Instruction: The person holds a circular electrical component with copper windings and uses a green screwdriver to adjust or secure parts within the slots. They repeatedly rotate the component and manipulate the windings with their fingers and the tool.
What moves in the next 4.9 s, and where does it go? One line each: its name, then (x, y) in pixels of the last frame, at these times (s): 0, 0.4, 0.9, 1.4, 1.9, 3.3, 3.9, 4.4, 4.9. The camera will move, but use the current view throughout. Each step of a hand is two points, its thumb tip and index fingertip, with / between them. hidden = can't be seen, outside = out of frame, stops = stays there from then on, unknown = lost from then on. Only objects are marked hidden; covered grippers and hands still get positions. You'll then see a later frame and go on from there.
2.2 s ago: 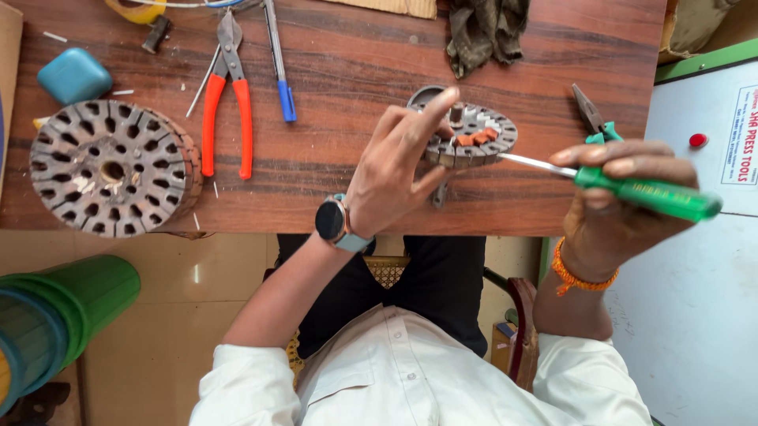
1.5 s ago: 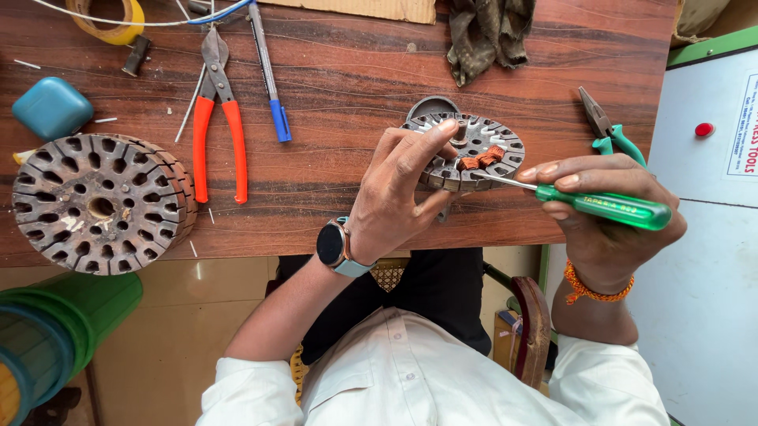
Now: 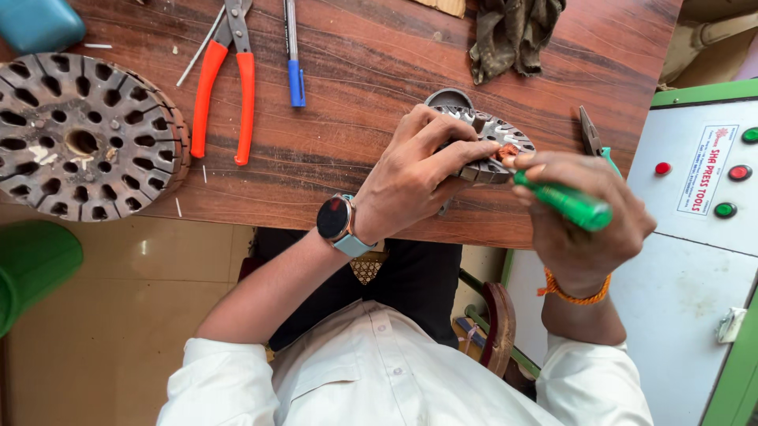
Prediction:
slotted metal stator with shaft and copper windings: (483, 146) (482, 145) (482, 145) (475, 149) (457, 146) (436, 135) stops
green-handled screwdriver: (547, 193) (531, 203) (518, 203) (553, 188) (565, 189) (493, 158) (489, 152) stops
left hand: (466, 180)/(496, 142) (464, 178)/(491, 133) (465, 176)/(489, 145) (455, 179)/(489, 149) (439, 173)/(467, 155) (331, 75)/(369, 69) (295, 122)/(346, 101) (313, 158)/(366, 131) (277, 123)/(351, 121)
right hand: (513, 177)/(537, 169) (500, 186)/(525, 178) (494, 187)/(519, 177) (527, 182)/(543, 168) (566, 188)/(557, 178) (502, 162)/(519, 147) (550, 198)/(536, 197) (440, 196)/(444, 191) (460, 189)/(457, 183)

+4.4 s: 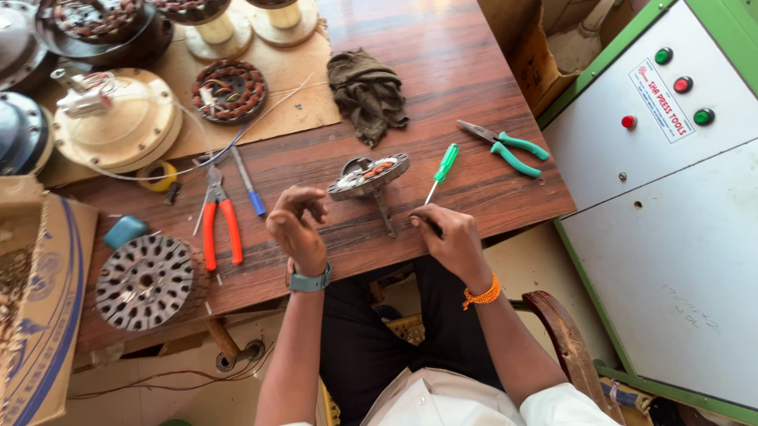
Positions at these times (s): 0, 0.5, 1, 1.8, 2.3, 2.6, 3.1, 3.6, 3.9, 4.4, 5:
left hand: (270, 217)/(318, 193) (242, 207)/(302, 190) (249, 205)/(301, 189) (299, 177)/(319, 184) (300, 172)/(322, 181) (300, 172)/(321, 180) (299, 180)/(319, 188) (302, 181)/(321, 191) (296, 185)/(316, 192) (267, 200)/(309, 189) (262, 208)/(315, 188)
right hand: (413, 218)/(415, 212) (428, 204)/(425, 202) (422, 208)/(423, 205) (423, 208)/(423, 203) (422, 206)/(421, 203) (422, 206)/(420, 202) (422, 211)/(422, 206) (425, 212)/(426, 209) (424, 211)/(426, 207) (420, 209)/(423, 205) (421, 206)/(422, 203)

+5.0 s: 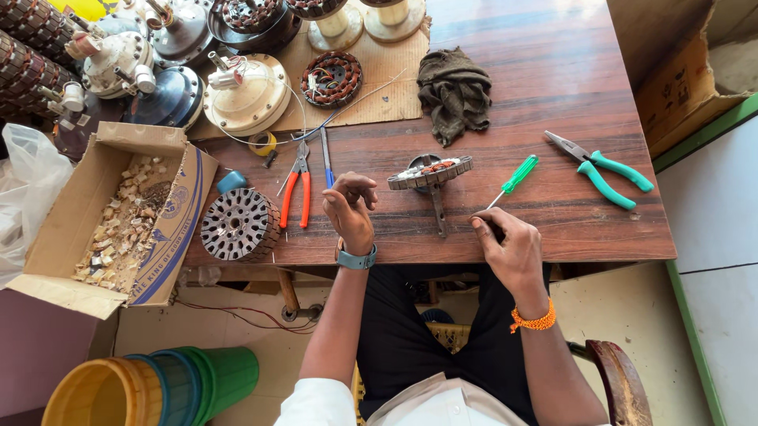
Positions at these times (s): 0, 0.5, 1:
left hand: (318, 190)/(372, 181) (323, 195)/(373, 187) (333, 200)/(381, 189)

